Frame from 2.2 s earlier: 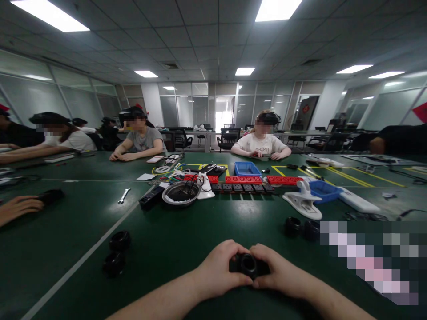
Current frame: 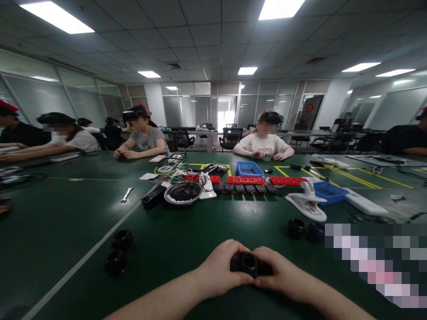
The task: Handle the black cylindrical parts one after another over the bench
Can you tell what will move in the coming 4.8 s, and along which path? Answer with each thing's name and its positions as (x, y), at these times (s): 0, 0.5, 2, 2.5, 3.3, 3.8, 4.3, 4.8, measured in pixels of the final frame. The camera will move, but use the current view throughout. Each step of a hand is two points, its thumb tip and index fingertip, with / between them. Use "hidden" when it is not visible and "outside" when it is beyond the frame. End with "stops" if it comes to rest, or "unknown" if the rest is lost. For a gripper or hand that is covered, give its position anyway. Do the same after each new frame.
right hand: (255, 286)/(248, 269) (249, 293)/(248, 263) (250, 291)/(246, 260) (248, 284)/(254, 269) (249, 281)/(253, 268) (257, 288)/(251, 271) (249, 286)/(247, 263) (248, 280)/(254, 271)

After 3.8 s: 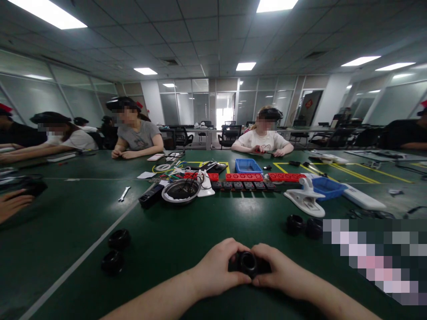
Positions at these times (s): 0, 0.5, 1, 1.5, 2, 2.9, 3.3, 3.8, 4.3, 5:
black cylindrical part: (247, 262) (245, 258) (245, 257) (245, 260) (245, 259) (246, 260) (244, 257) (245, 256) (248, 263) (242, 288)
left hand: (249, 283)/(252, 257) (247, 277)/(249, 254) (248, 277)/(248, 252) (247, 280)/(249, 255) (248, 278)/(246, 254) (248, 279)/(248, 255) (248, 274)/(243, 253) (248, 269)/(248, 249) (250, 280)/(254, 257) (243, 308)/(248, 283)
right hand: (255, 284)/(249, 268) (247, 283)/(245, 260) (246, 277)/(252, 267) (250, 284)/(242, 261) (246, 280)/(251, 265) (250, 286)/(245, 260) (247, 273)/(251, 263) (254, 278)/(242, 252) (255, 287)/(248, 265) outside/(236, 280)

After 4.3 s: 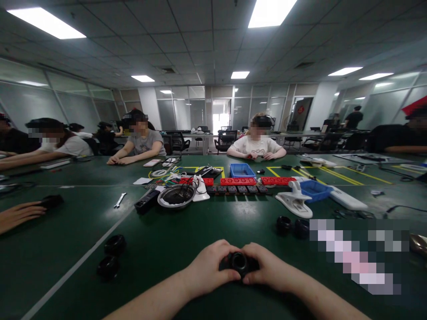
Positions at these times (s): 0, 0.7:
black cylindrical part: (238, 262) (231, 285)
left hand: (239, 278)/(243, 256) (231, 303)/(237, 280)
right hand: (245, 285)/(238, 265) outside/(227, 279)

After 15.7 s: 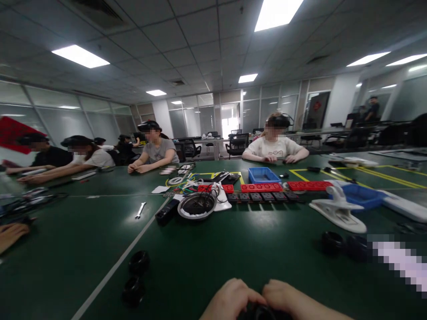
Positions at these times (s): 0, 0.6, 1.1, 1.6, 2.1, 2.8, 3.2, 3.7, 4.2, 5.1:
black cylindrical part: (258, 313) (261, 318) (258, 310) outside (263, 318) (261, 315) outside (259, 310) (262, 314) (258, 305)
left hand: outside/(267, 306) outside/(264, 306) outside/(259, 303) outside/(268, 311) outside/(265, 304) outside/(264, 305) outside/(268, 311) outside/(262, 302) outside/(265, 306) (257, 319)/(258, 294)

